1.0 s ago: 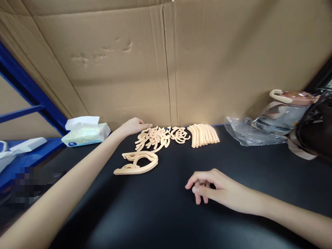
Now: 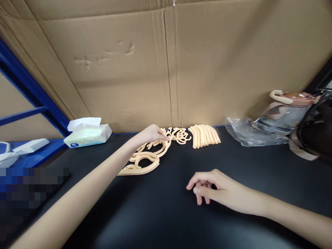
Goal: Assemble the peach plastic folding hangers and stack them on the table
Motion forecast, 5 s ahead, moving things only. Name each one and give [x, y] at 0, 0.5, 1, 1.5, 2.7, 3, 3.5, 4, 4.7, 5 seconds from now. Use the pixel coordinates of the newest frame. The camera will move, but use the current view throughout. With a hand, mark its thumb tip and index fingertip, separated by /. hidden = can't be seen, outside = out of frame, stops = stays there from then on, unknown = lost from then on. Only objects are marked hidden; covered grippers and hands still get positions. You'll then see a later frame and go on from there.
short curved peach hanger piece: hidden [166, 150] [167, 152] [175, 157] [186, 175] [186, 178] [186, 176] [190, 174] [188, 176] [188, 176]
short curved peach hanger piece: hidden [162, 148] [163, 149] [172, 155] [182, 170] [199, 161] [190, 169] [187, 170] stops
left hand: [171, 139]/[160, 142] [170, 140]/[163, 140] [171, 143]/[162, 145] [179, 146]/[169, 149] [192, 162]/[187, 163] [202, 167]/[198, 165] [183, 172]/[186, 172] [178, 174]/[185, 171] [174, 172]/[182, 171] [177, 173]/[182, 172]
right hand: [195, 189]/[188, 194] [195, 191]/[189, 195] [194, 190]/[188, 194] [195, 181]/[190, 185] [201, 157]/[195, 158] [203, 152]/[201, 156] [196, 160]/[192, 161] [197, 162]/[193, 164] [196, 174]/[190, 176] [196, 181]/[191, 179]

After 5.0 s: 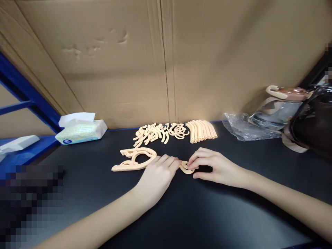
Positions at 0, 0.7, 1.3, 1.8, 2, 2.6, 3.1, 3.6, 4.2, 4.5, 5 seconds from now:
short curved peach hanger piece: [185, 170] [184, 167] [185, 167] [186, 167] [186, 166] [190, 168] [188, 159] [179, 165] stops
short curved peach hanger piece: [184, 165] [187, 161] [187, 161] [188, 159] [188, 160] [189, 162] [187, 155] [176, 160] stops
left hand: [175, 167]/[179, 166] [179, 167]/[182, 168] [182, 173]/[187, 167] [180, 169]/[186, 164] [180, 170]/[183, 168] [183, 175]/[191, 171] [182, 174]/[190, 160] [111, 167]/[127, 135] [113, 166]/[131, 138] stops
right hand: [194, 174]/[189, 173] [193, 162]/[189, 161] [196, 161]/[191, 162] [197, 161]/[190, 159] [197, 163]/[194, 164] [198, 161]/[198, 164] [197, 163]/[189, 155] [194, 169]/[185, 165] [195, 170]/[188, 168] stops

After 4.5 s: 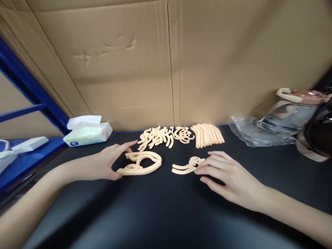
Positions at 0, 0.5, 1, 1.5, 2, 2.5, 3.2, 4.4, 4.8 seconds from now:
left hand: [118, 170]/[135, 141] [118, 172]/[135, 142] [145, 172]/[146, 142] [147, 172]/[148, 143] [126, 176]/[137, 143] [119, 173]/[134, 145] [112, 171]/[132, 142] [180, 178]/[185, 167] [201, 228]/[209, 213]
right hand: [204, 178]/[196, 177] [204, 178]/[196, 177] [204, 179]/[197, 179] [204, 180]/[197, 179] [203, 180]/[196, 179] [204, 181]/[196, 180] [204, 182]/[197, 182] [206, 176]/[200, 178] [214, 147]/[212, 153]

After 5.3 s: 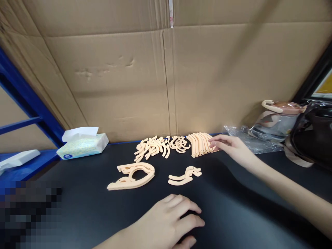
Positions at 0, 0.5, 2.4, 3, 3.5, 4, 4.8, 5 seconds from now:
peach plastic hanger hook: hidden hidden [170, 213] [180, 228] [183, 229] [183, 230] [178, 230] [175, 228]
long peach hanger arm: [212, 141] [212, 141] [212, 141] [212, 141] [211, 143] [216, 144] [205, 140] [201, 192]
long peach hanger arm: [213, 142] [213, 142] [213, 142] [213, 142] [213, 143] [218, 143] [206, 137] [199, 186]
left hand: [196, 241]/[207, 228] [197, 239]/[206, 226] outside [178, 215]/[168, 233] [178, 217]/[168, 231] [179, 218]/[169, 232] [176, 214]/[164, 233] [172, 214]/[163, 231]
right hand: [212, 143]/[208, 144] [192, 139]/[192, 141] [175, 222]/[179, 222] [208, 134]/[210, 134] [210, 138]/[212, 134] [214, 137]/[214, 134] [206, 136]/[208, 127] [211, 187]/[206, 184]

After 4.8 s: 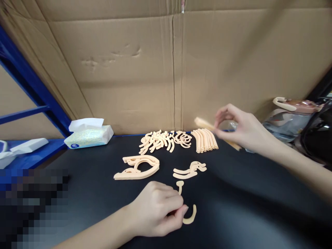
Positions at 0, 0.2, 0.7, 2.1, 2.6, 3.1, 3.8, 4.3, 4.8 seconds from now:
peach plastic hanger hook: [185, 219] [181, 217] [181, 214] [165, 201] [180, 208] [199, 218] [197, 190] [204, 189] [212, 160]
long peach hanger arm: [217, 133] [210, 184] [210, 187] [206, 191] [204, 191] [204, 191] [204, 191] [207, 192] [210, 193]
long peach hanger arm: [218, 130] [208, 179] [208, 182] [203, 184] [205, 186] stops
left hand: [182, 204]/[171, 221] [178, 204]/[169, 220] [185, 217]/[183, 216] [168, 235]/[166, 240] unknown
right hand: [215, 129]/[217, 120] [218, 181]/[214, 177] [216, 187]/[215, 185] [208, 186]/[207, 186] [213, 202]/[201, 196] [223, 207]/[199, 199] [215, 229]/[203, 220] outside/[204, 207] [210, 186]/[205, 168]

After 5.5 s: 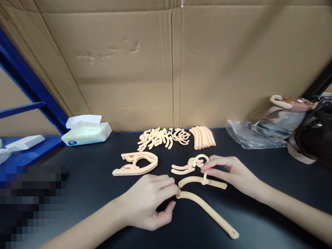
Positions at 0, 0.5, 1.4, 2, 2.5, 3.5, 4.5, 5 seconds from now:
peach plastic hanger hook: [206, 162] [208, 160] [207, 160] [208, 157] [208, 153] [199, 152] [199, 156] [203, 154]
long peach hanger arm: [207, 207] [202, 207] [150, 218] [159, 200] [171, 187] [179, 182] [181, 186] [178, 180]
left hand: [173, 201]/[180, 201] [170, 196]/[175, 200] [171, 189]/[158, 192] [164, 194]/[161, 199] [170, 189]/[175, 184] [176, 185]/[181, 185] [181, 188]/[185, 182] [178, 183]/[185, 173]
right hand: [206, 171]/[202, 172] [208, 168]/[203, 170] [207, 168]/[203, 170] [207, 164]/[204, 166] [205, 162]/[201, 157] [197, 165]/[196, 161] [195, 169]/[195, 169] [198, 167]/[195, 163]

